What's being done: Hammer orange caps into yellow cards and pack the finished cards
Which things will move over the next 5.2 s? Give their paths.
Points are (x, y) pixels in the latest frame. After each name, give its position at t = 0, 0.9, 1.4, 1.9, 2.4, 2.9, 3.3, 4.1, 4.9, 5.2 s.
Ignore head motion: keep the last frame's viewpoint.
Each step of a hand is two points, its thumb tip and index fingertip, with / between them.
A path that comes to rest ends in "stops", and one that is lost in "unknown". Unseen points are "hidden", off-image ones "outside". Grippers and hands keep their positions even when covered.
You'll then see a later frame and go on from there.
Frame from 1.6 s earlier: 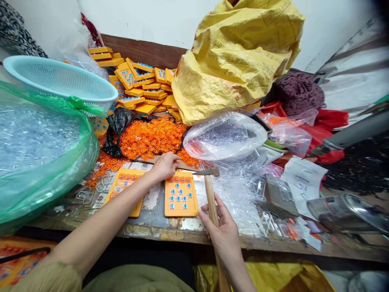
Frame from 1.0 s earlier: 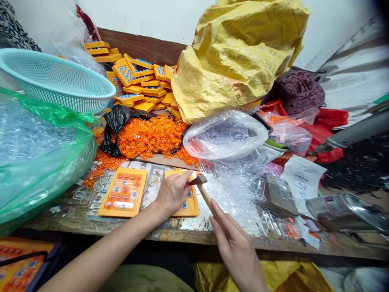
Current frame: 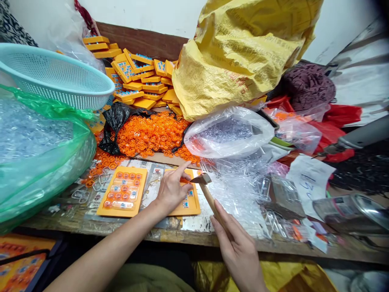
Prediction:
wooden-handled hammer: (214, 209) (221, 206) (207, 208) (211, 210) (204, 216) (216, 213) (215, 217) (203, 227) (222, 211) (214, 216)
left hand: (189, 185)/(190, 162) (175, 158)/(178, 155) (170, 158)/(174, 160) (176, 194)/(182, 175) (177, 194)/(180, 173) (174, 159)/(172, 154) (172, 180)/(178, 169) (175, 204)/(178, 183) (170, 158)/(173, 159) (167, 191)/(177, 177)
right hand: (216, 221)/(214, 200) (211, 204)/(220, 188) (193, 209)/(209, 185) (206, 215)/(209, 196) (204, 228)/(202, 207) (211, 218)/(218, 201) (208, 226)/(212, 206) (206, 242)/(201, 220) (215, 212)/(223, 196) (210, 224)/(215, 205)

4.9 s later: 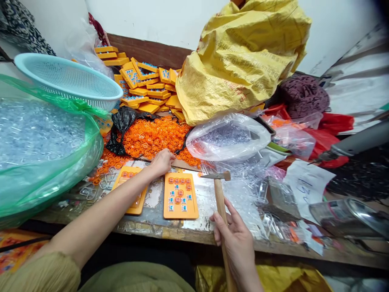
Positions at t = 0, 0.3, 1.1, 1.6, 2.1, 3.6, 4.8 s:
wooden-handled hammer: (221, 211) (213, 215) (215, 211) (216, 211) (218, 225) (223, 210) (203, 233)
left hand: (172, 160)/(176, 161) (170, 190)/(179, 178) (174, 163)/(177, 161) (178, 159)/(180, 162) (184, 196)/(191, 183) (182, 165)/(185, 165) (169, 207)/(167, 192)
right hand: (215, 211)/(223, 197) (210, 222)/(215, 205) (209, 211)/(217, 196) (209, 211)/(216, 196) (214, 233)/(218, 213) (215, 208)/(223, 195) (206, 248)/(202, 224)

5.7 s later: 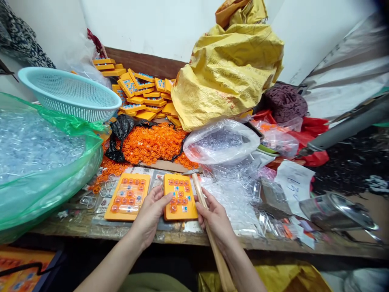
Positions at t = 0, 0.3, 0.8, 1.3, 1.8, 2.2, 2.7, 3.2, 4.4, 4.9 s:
wooden-handled hammer: (204, 208) (198, 207) (194, 222) stops
yellow card with orange caps and blue squares: (180, 197) (170, 202) (172, 215) (174, 219) (172, 220) (171, 221) (168, 223) (171, 224) (168, 208) (167, 208)
left hand: (173, 193)/(168, 185) (170, 198)/(163, 188) (165, 213)/(160, 196) (165, 216)/(161, 197) (160, 206)/(164, 198) (160, 204)/(164, 196) (165, 208)/(164, 195) (172, 211)/(168, 198) (172, 230)/(166, 194) (173, 234)/(168, 197)
right hand: (195, 201)/(199, 185) (188, 199)/(186, 188) (202, 181)/(199, 172) (202, 176)/(201, 172) (202, 173)/(199, 173) (176, 213)/(174, 207) (175, 214)/(172, 207) (178, 211)/(185, 188) (205, 183)/(204, 184) (185, 227)/(176, 227)

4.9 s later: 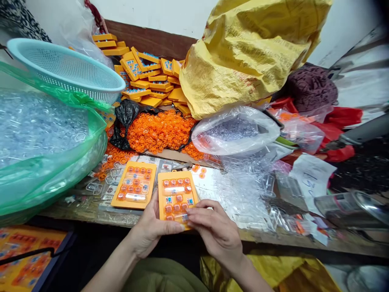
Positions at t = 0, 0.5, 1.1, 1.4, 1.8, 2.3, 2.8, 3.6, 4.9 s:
yellow card with orange caps and blue squares: (178, 200) (177, 202) (182, 205) (182, 204) (180, 203) (178, 206) (169, 208) (118, 227) (146, 214)
left hand: (184, 227)/(176, 187) (189, 217)/(168, 188) (191, 218)/(169, 190) (191, 217)/(173, 192) (189, 215)/(172, 190) (187, 221)/(164, 193) (169, 229)/(145, 194) (115, 244)/(116, 203) (156, 238)/(151, 194)
right hand: (195, 219)/(187, 220) (187, 218)/(191, 190) (212, 131)/(214, 128) (208, 134)/(210, 130) (210, 150)/(204, 144) (194, 213)/(192, 209) (175, 221)/(189, 192) unknown

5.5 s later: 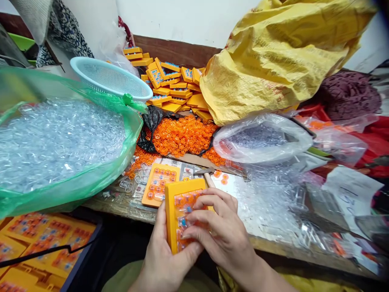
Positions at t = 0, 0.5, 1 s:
left hand: (201, 233)/(173, 197) (198, 232)/(168, 198) (189, 229)/(165, 201)
right hand: (188, 222)/(190, 222) (190, 226)/(187, 229) (183, 226)/(205, 183)

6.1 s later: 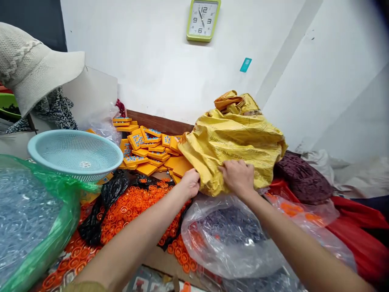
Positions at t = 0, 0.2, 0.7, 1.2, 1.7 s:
yellow woven sack: (236, 146) (238, 143) (248, 146) (245, 148) (245, 148)
yellow card with blue squares: hidden hidden (188, 175) (186, 179) outside
yellow card with blue squares: hidden hidden (216, 182) (207, 186) (192, 194)
left hand: (209, 172)/(211, 168) (220, 175)/(218, 168) (202, 187)/(201, 172) (185, 177)/(193, 165) outside
right hand: (220, 166)/(222, 166) (244, 149)/(244, 150) (265, 155)/(266, 155) (207, 193)/(206, 183) (191, 218)/(193, 188)

